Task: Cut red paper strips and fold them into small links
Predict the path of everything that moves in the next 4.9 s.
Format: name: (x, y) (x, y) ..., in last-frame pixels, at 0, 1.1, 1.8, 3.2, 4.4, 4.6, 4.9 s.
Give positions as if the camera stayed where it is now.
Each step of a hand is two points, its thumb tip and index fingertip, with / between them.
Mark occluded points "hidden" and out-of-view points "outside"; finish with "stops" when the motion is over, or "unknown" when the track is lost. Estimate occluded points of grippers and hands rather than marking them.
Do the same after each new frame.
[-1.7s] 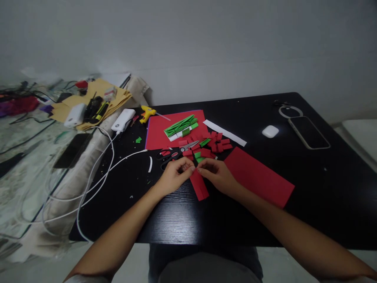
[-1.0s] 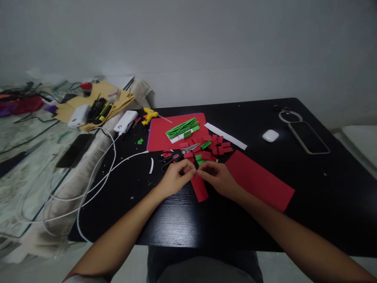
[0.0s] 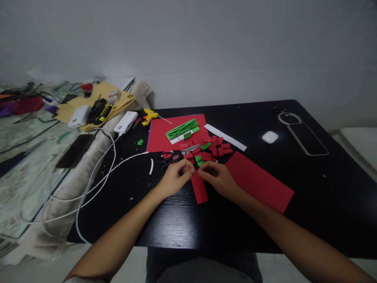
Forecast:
folded red paper strip: (199, 187) (200, 188) (199, 188) (191, 179) (191, 179) (189, 180) (189, 182)

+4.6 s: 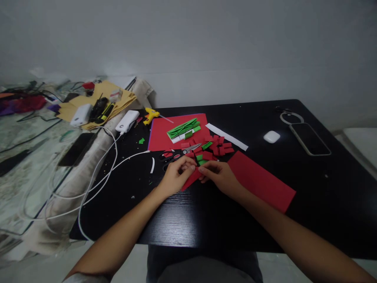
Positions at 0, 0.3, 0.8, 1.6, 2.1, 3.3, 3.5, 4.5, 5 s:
folded red paper strip: (191, 179) (191, 180) (191, 181) (192, 182) (192, 182) (203, 181) stops

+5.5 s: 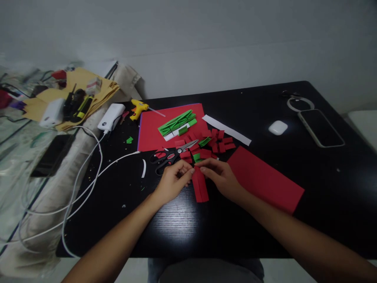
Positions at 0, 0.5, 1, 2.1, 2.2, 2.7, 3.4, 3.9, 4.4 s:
folded red paper strip: (200, 185) (197, 184) (188, 187) (188, 182) stops

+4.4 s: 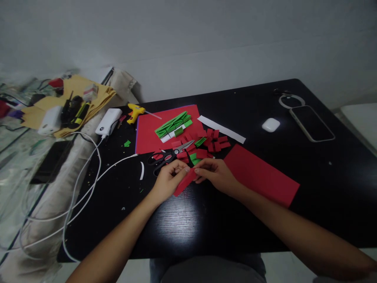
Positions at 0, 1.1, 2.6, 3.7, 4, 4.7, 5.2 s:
folded red paper strip: (186, 182) (187, 181) (195, 183) (198, 181) (199, 184) stops

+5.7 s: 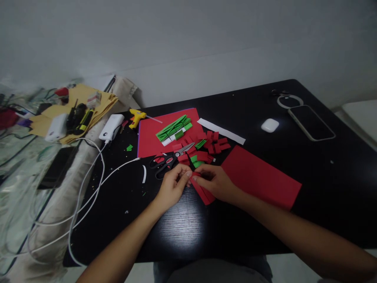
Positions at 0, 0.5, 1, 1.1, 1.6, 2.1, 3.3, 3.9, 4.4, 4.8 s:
folded red paper strip: (203, 189) (203, 188) (203, 188) (203, 186) (201, 188) (201, 184) (200, 181) (199, 183) (202, 175) (200, 184)
left hand: (191, 172)/(191, 176) (191, 173)/(192, 177) (193, 174)/(192, 177) (194, 174)/(193, 178) (194, 176)/(193, 180) (196, 181)/(193, 185) (200, 179)/(195, 187) (201, 180)/(194, 189) (203, 182)/(199, 193) (188, 170)/(187, 179)
right hand: (193, 177)/(192, 181) (192, 174)/(194, 177) (193, 174)/(194, 176) (194, 173)/(195, 174) (194, 174)/(195, 175) (195, 169)/(197, 171) (197, 167)/(198, 167) (194, 175)/(197, 167) (199, 163)/(203, 159) (194, 173)/(203, 163)

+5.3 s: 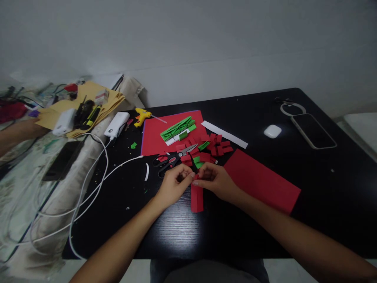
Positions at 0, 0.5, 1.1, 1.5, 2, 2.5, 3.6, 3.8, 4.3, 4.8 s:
folded red paper strip: (197, 194) (196, 193) (193, 189) (196, 187) (196, 185) (196, 189) (200, 185) (200, 184) (203, 187) (203, 188)
right hand: (193, 183)/(201, 177) (196, 180)/(196, 179) (194, 178)/(197, 172) (196, 175)/(197, 171) (196, 174)/(197, 171) (195, 176)/(197, 174) (193, 180)/(197, 173) (193, 180)/(196, 173) (197, 173)/(198, 176) (198, 175)/(199, 178)

